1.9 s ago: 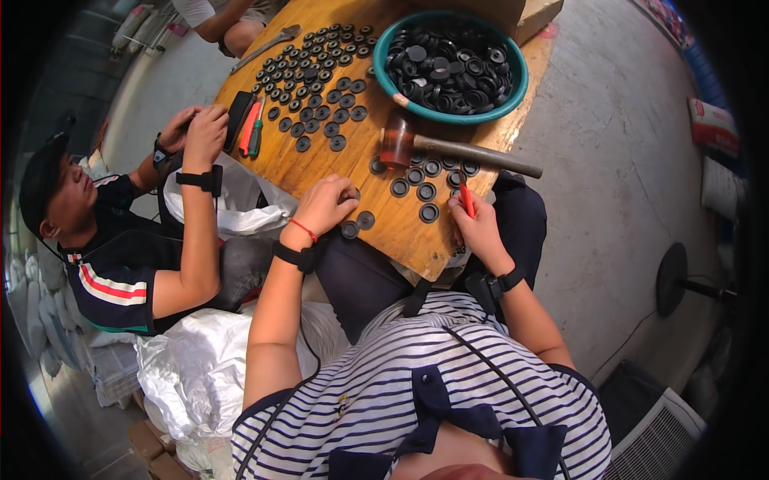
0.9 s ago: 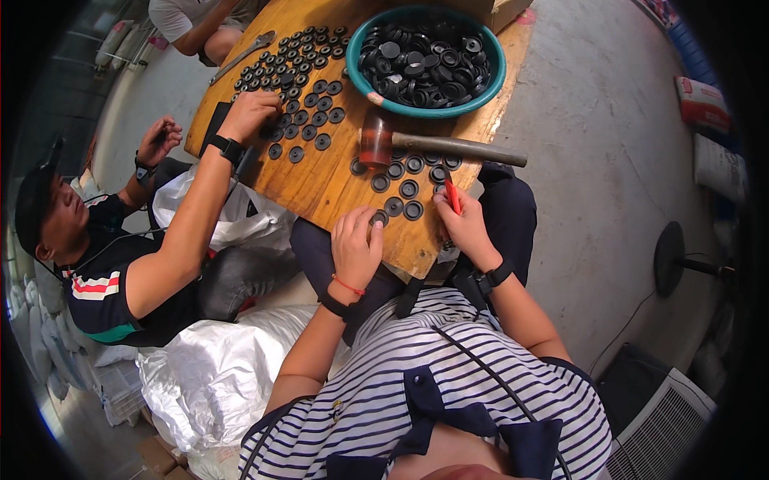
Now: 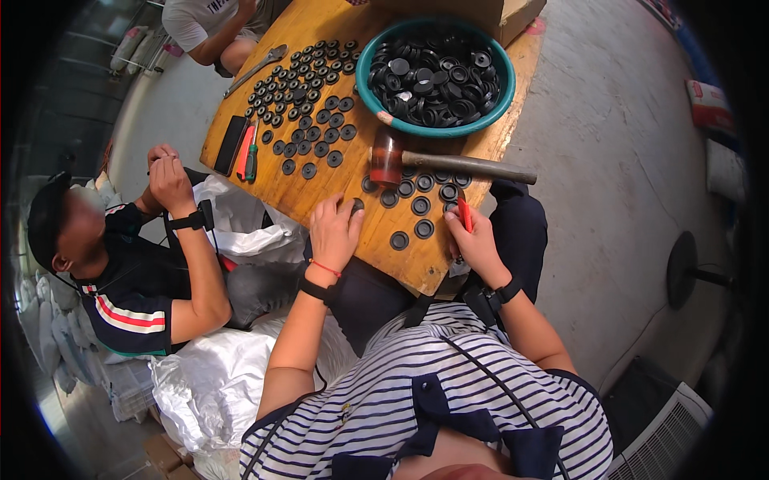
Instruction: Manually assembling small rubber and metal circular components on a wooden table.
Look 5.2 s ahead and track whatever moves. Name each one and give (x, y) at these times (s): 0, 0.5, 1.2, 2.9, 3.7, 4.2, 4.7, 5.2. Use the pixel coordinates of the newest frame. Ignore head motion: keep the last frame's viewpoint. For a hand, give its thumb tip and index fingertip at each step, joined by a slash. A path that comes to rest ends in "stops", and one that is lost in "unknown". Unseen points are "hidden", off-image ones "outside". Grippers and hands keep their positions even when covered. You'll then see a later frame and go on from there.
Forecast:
red utility knife: (465, 216) (464, 214) hidden (461, 213) (464, 212) (512, 141) (517, 121) hidden
black round cap: hidden hidden hidden (350, 208) (341, 170) (341, 170) hidden hidden
left hand: (360, 213)/(350, 202) (433, 114)/(415, 82) (430, 91)/(421, 78) (346, 217)/(347, 197) (353, 217)/(342, 208) (335, 207)/(331, 196) (358, 179)/(352, 164) (345, 183)/(343, 177)

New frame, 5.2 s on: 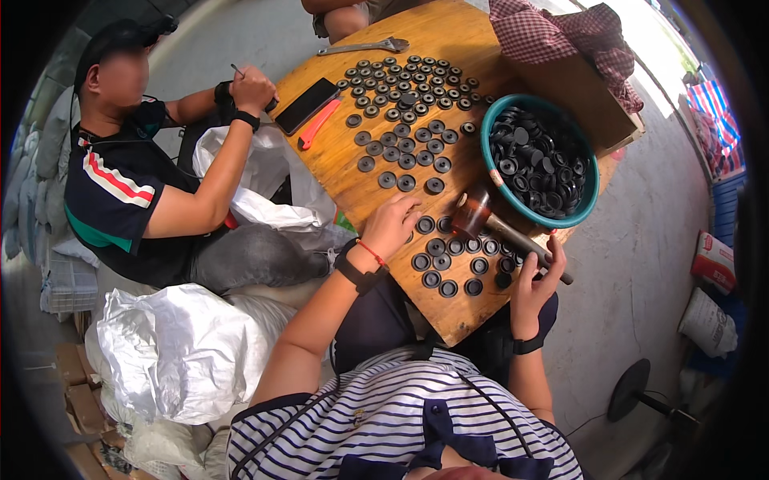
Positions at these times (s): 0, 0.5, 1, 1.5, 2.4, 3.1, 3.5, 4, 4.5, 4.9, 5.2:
black round wheel shell: hidden hidden hidden (400, 226) hidden (466, 377) (474, 380) (471, 378) (472, 368) (476, 364) (476, 340)
left hand: (417, 210)/(415, 202) (384, 165)/(378, 156) (380, 120)/(371, 112) (401, 222)/(408, 215) (464, 333)/(473, 311) (460, 379)/(468, 358) (462, 376)/(478, 363) (463, 376)/(479, 365) (464, 370)/(476, 357) (468, 365)/(478, 348) (468, 359)/(477, 331)
right hand: (533, 255)/(554, 237) (409, 204)/(411, 185) (406, 202)/(408, 192) (498, 276)/(491, 271) (462, 352)/(467, 318) (472, 386)/(491, 367) (479, 389)/(499, 374) (470, 385)/(489, 372) (470, 378)/(488, 367) (476, 373)/(492, 361) (488, 337)/(473, 320)

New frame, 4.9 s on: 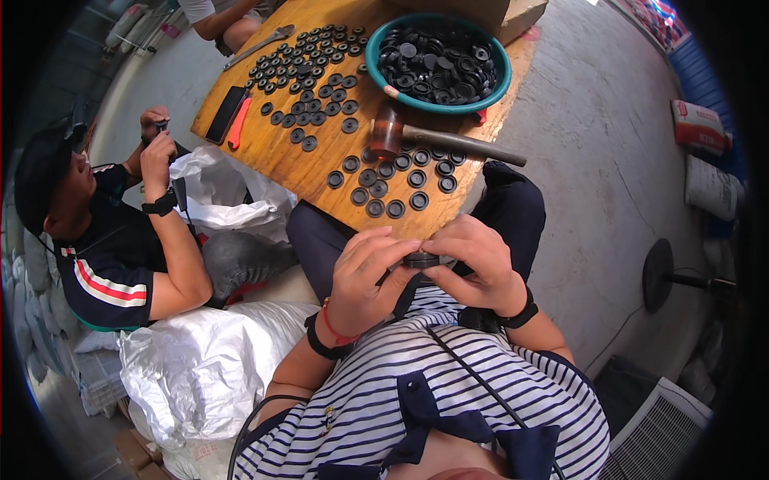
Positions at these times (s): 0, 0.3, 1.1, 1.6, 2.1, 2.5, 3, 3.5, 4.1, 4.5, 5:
black round wheel shell: (421, 259) (417, 238) (393, 227) (364, 212) (394, 239) (403, 249) (406, 251) (414, 248) (401, 234) (376, 213) (337, 211)
left hand: (416, 265)/(413, 241) (417, 260)/(408, 226) (397, 245)/(379, 214) (364, 227)/(349, 206) (386, 252)/(382, 221) (399, 268)/(397, 235) (411, 265)/(401, 242) (418, 270)/(402, 231) (400, 253)/(381, 215) (380, 235)/(357, 203) (340, 227)/(315, 200)
right hand: (427, 271)/(429, 247) (428, 231)/(411, 222) (421, 233)/(412, 222) (405, 267)/(394, 240) (405, 253)/(398, 233) (413, 261)/(407, 235) (413, 260)/(412, 238) (425, 233)/(400, 229) (417, 235)/(410, 221) (405, 276)/(388, 237) (388, 270)/(392, 255)

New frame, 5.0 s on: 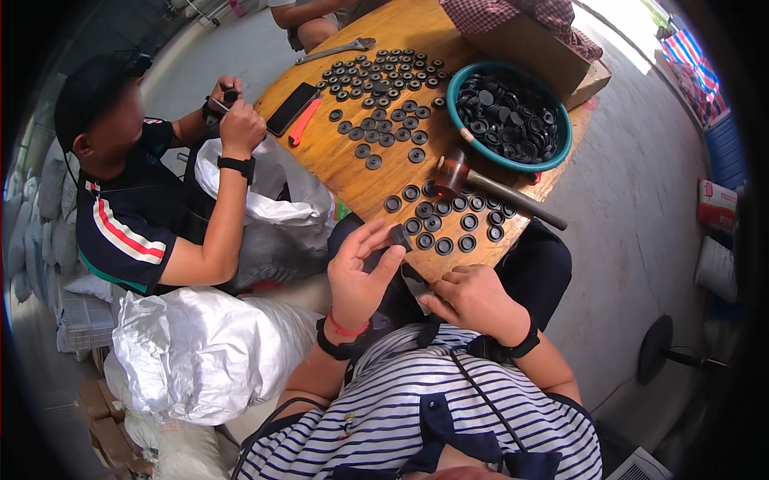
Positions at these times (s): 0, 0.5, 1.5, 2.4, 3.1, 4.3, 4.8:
black round wheel shell: (400, 238) (415, 261) (409, 241) hidden hidden hidden hidden
black round wheel shell: hidden hidden hidden hidden hidden (393, 193) (436, 262)
black round cap: hidden hidden hidden hidden (463, 250) (466, 243) (464, 279)
left hand: (400, 253)/(381, 221) (406, 273)/(393, 223) (402, 250)/(390, 226) (378, 246)/(364, 225) (371, 115)/(358, 107) (397, 193)/(392, 188) (436, 262)/(443, 255)
right hand: (430, 303)/(436, 289) (432, 286)/(431, 265) (438, 298)/(438, 282) (446, 289)/(443, 276) (464, 263)/(457, 257) (465, 256)/(464, 241) (473, 284)/(476, 273)

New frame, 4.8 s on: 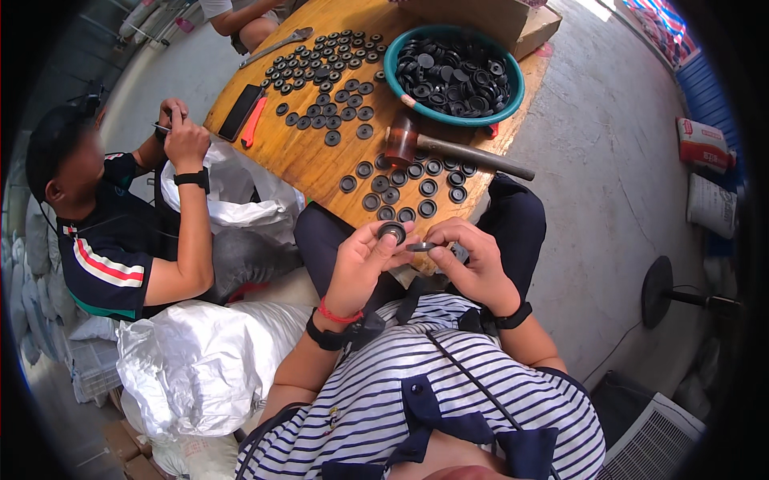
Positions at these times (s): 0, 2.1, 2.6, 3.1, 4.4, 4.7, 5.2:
black round wheel shell: (392, 234) (425, 278) (431, 255) (430, 258) (435, 282) (438, 295) (437, 273)
left hand: (390, 234)/(399, 225) (420, 282)/(426, 257) (428, 266)/(420, 238) (427, 267)/(421, 245) (429, 296)/(426, 269) (442, 321)/(428, 295) (437, 289)/(439, 274)
right hand: (432, 250)/(434, 238) (430, 281)/(437, 262) (430, 267)/(439, 237) (435, 270)/(435, 244) (440, 293)/(441, 265) (439, 318)/(457, 300) (436, 291)/(454, 278)

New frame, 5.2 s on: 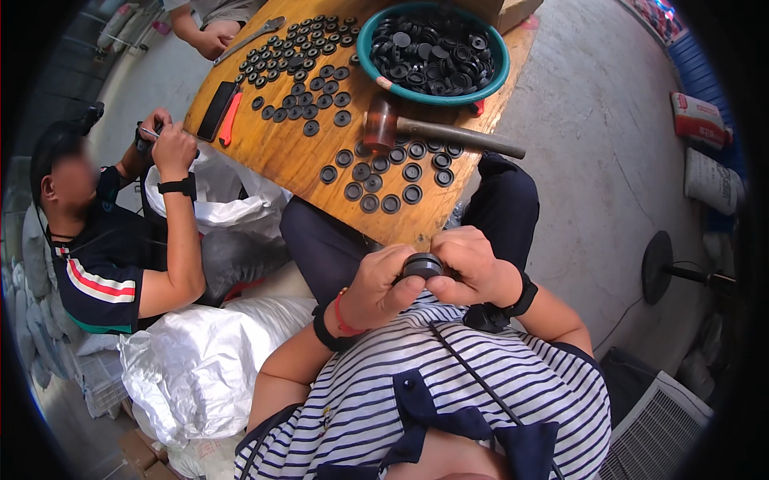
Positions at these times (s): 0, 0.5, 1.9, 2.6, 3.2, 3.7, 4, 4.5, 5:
mallet with reddish-brown head: (429, 130) (429, 130) (433, 241) (444, 231) (426, 140) (426, 130) stops
black round wheel shell: (422, 268) (413, 280) hidden (406, 235) (400, 242) (404, 242) (411, 270) (411, 270) (410, 253)
left hand: (422, 285)/(425, 267) (415, 290)/(411, 262) (413, 254)/(384, 206) (411, 256)/(387, 210) (391, 253)/(396, 229) (389, 256)/(401, 231) (413, 284)/(406, 256) (421, 283)/(406, 257) (409, 263)/(403, 238)
right hand: (422, 286)/(440, 271) (420, 293)/(419, 265) (442, 262)/(453, 241) (446, 254)/(457, 237) (443, 154)/(442, 129) (413, 254)/(405, 224) (422, 275)/(415, 248) (418, 281)/(414, 260) (420, 263)/(412, 238)

